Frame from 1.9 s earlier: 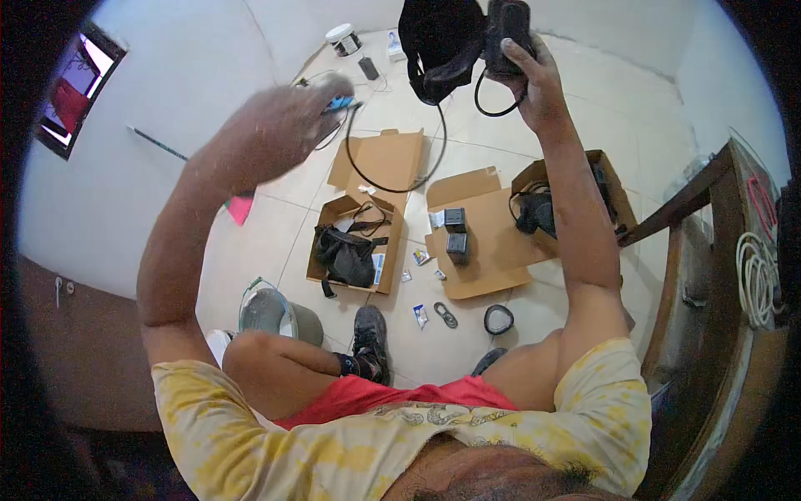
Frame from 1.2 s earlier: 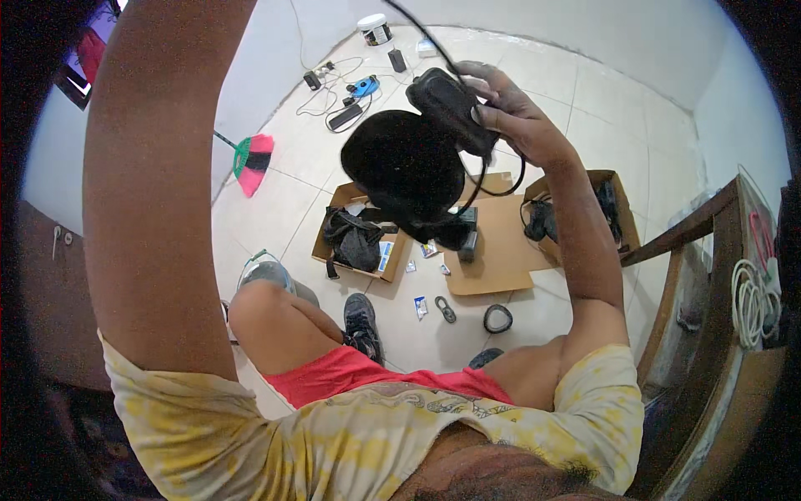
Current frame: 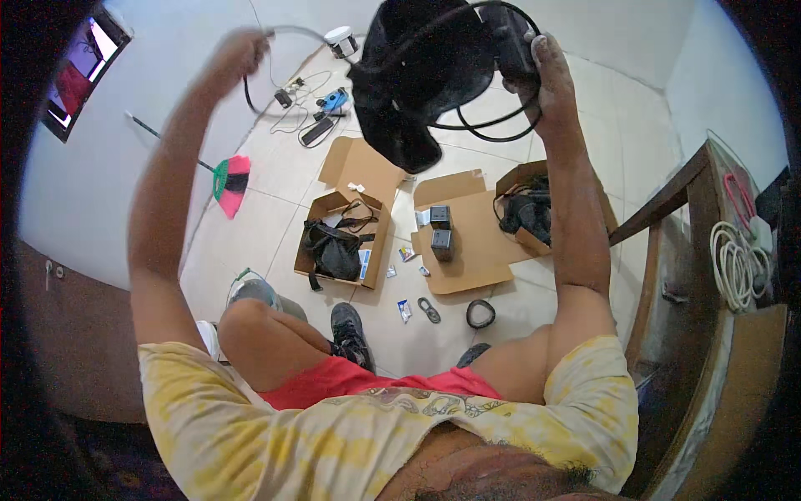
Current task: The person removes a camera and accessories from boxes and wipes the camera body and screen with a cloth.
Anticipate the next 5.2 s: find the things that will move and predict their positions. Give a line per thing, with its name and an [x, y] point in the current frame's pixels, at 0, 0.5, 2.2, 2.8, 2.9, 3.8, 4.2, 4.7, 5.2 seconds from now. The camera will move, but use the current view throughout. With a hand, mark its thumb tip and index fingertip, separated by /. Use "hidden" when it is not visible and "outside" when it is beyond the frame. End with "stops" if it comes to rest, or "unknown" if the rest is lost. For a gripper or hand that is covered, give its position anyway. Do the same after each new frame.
black cap with mounted camera and cable: [436, 69] [423, 66] [227, 197] [228, 206] [229, 208] [318, 227] [339, 250] [333, 247] [333, 247]
black mesh strap bag: [333, 252] [333, 252] [333, 252] [336, 194] [359, 173] [533, 170] [504, 220] [494, 245] [489, 241]
left hand: [276, 37]/[272, 48] [319, 158]/[324, 190] [213, 200]/[208, 201] [210, 207]/[205, 208] [214, 210]/[208, 208] [317, 235]/[316, 230] [347, 285]/[346, 266] [319, 236]/[318, 232] [326, 222]/[326, 219]
right hand: [544, 44]/[523, 40] [513, 39]/[503, 39] [323, 242]/[329, 217] [342, 178]/[345, 176] [366, 152]/[368, 153] [540, 162]/[547, 150] [505, 205]/[512, 195] [493, 237]/[498, 226] [489, 233]/[502, 210]

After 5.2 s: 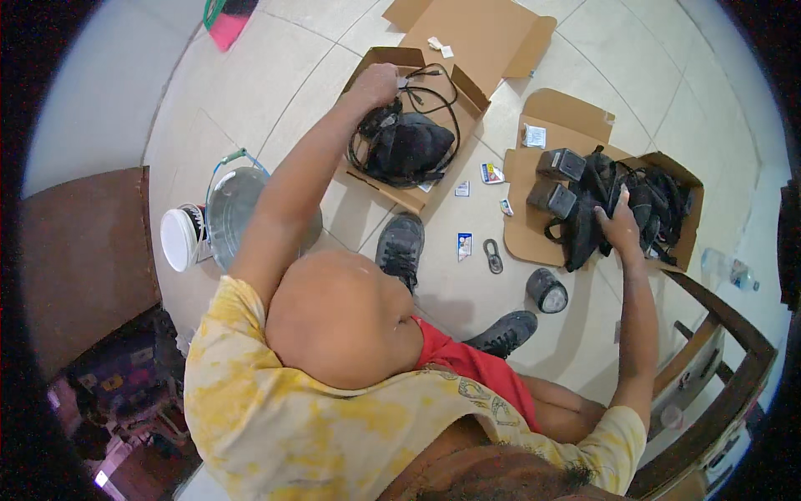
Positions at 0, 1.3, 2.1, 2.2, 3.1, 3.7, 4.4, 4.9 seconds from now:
black and grey power bank with display: [552, 199] [552, 199] [552, 199] [552, 199] [596, 227] [582, 222] [658, 214] [682, 241]
small white cleaning wipe: [400, 83] [462, 52] [483, 44] [520, 65] [537, 190] [577, 167] [737, 318] [730, 375]
left hand: [390, 84]/[389, 77] [453, 54]/[438, 44] [477, 48]/[474, 44] [513, 67]/[509, 64] [541, 183]/[541, 177] [556, 156]/[561, 152] [644, 269]/[688, 235] [651, 317]/[702, 294]
right hand: [601, 209]/[623, 191] [589, 249]/[594, 231] [570, 267]/[580, 249] [568, 253]/[584, 235] [627, 225]/[604, 199] [628, 235]/[601, 183] [686, 235]/[671, 180] [696, 261]/[693, 217]

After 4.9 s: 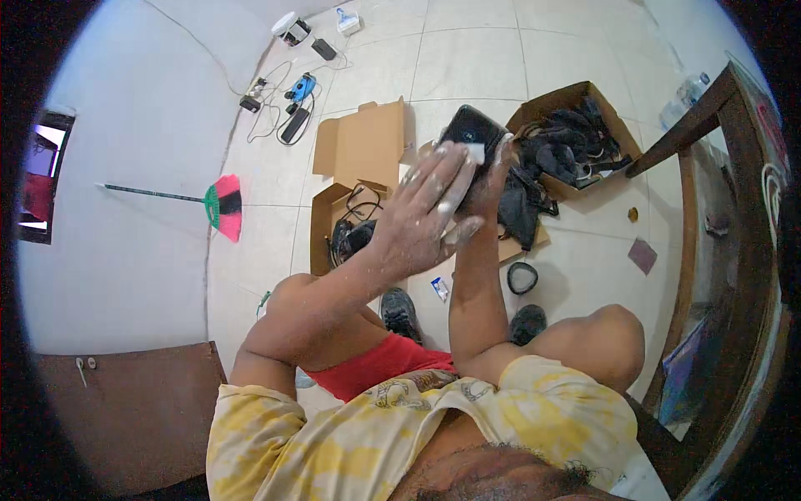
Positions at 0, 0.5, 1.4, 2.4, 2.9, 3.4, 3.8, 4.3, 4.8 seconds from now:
black and grey power bank with display: [471, 148] [451, 170] [455, 159] [461, 143] [429, 162] [418, 173] [421, 172] [436, 161] [432, 156]
small white cleaning wipe: [474, 153] [437, 112] [428, 162] [426, 171] [424, 175] [432, 185] [436, 165] [416, 171] [426, 201]
left hand: [472, 210]/[467, 156] [437, 169]/[440, 127] [406, 175]/[414, 163] [424, 186]/[435, 179] [407, 179]/[416, 165] [411, 183]/[419, 170] [417, 179]/[423, 170] [407, 177]/[415, 166] [414, 195]/[422, 187]
right hand: [508, 142]/[460, 129] [511, 145]/[453, 120] [504, 130]/[456, 122] [516, 138]/[466, 109] [456, 129]/[436, 117] [450, 131]/[425, 122] [451, 127]/[438, 117] [446, 129]/[429, 127] [455, 134]/[432, 125]

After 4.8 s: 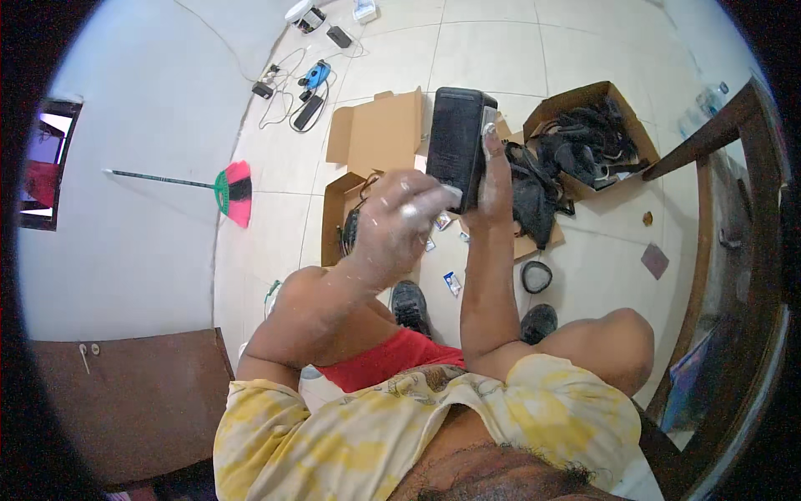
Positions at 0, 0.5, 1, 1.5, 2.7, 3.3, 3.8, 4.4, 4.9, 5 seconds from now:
black and grey power bank with display: [458, 149] [443, 165] [471, 150] [466, 138] [446, 171] [436, 194] [436, 247] [437, 194] [442, 182] [436, 189]
small white cleaning wipe: [452, 197] [463, 129] [449, 198] [474, 195] [422, 175] [405, 180] [326, 158] [411, 170] [417, 161] [418, 160]
left hand: [439, 189]/[449, 181] [443, 159]/[457, 152] [440, 212]/[456, 194] [447, 202]/[463, 193] [396, 166]/[398, 160] [396, 196]/[396, 186] [305, 153]/[310, 141] [401, 172]/[408, 165] [414, 180]/[422, 169] [409, 167]/[416, 156]
right hand: [483, 127]/[458, 117] [468, 133]/[447, 119] [510, 126]/[476, 113] [502, 123]/[473, 112] [433, 223]/[478, 125] [426, 245]/[463, 147] [500, 236]/[477, 189] [426, 239]/[454, 153] [424, 219]/[456, 142] [422, 221]/[456, 143]

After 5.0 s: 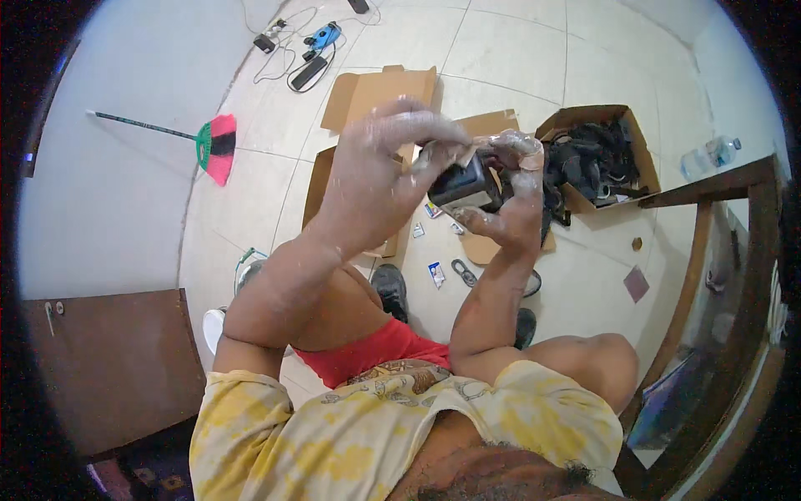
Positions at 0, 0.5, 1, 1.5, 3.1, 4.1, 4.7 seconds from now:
black and grey power bank with display: [467, 185] [492, 190] [471, 160] [495, 152] [467, 155] [481, 160] [490, 158]
small white cleaning wipe: [466, 153] [444, 203] [462, 186] [388, 110] [458, 118] hidden hidden
left hand: [453, 159]/[465, 149] [464, 176]/[476, 164] [449, 186]/[467, 177] [385, 88]/[393, 80] [441, 129]/[455, 120] [479, 194]/[502, 191] [465, 177]/[481, 171]
right hand: [448, 218]/[495, 141] [444, 218]/[496, 144] [463, 198]/[509, 133] [518, 148]/[496, 121] [510, 139]/[465, 119] [516, 141]/[488, 116] [520, 141]/[482, 126]

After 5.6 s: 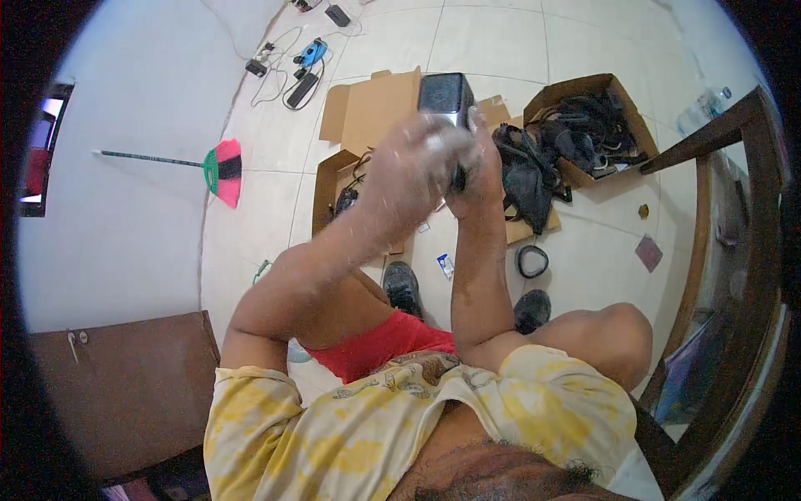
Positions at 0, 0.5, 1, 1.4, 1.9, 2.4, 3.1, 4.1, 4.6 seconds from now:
black and grey power bank with display: [446, 119] [453, 119] [469, 123] [475, 123] [481, 106] [472, 98] [453, 112] [398, 213] [403, 220]
small white cleaning wipe: hidden hidden hidden [478, 153] [464, 156] hidden hidden [355, 187] [382, 183]
left hand: [445, 145]/[462, 135] [443, 162]/[466, 148] [445, 156]/[459, 143] [454, 156]/[471, 153] [443, 162]/[467, 156] [450, 137]/[469, 122] [441, 115]/[466, 99] [356, 179]/[360, 177] [372, 163]/[376, 156]
right hand: [476, 110]/[452, 95] [475, 115]/[453, 105] [494, 116]/[469, 104] [494, 117]/[472, 105] [518, 103]/[507, 83] [499, 107]/[510, 74] [471, 120]/[460, 102] [404, 231]/[409, 170] [410, 200]/[407, 167]

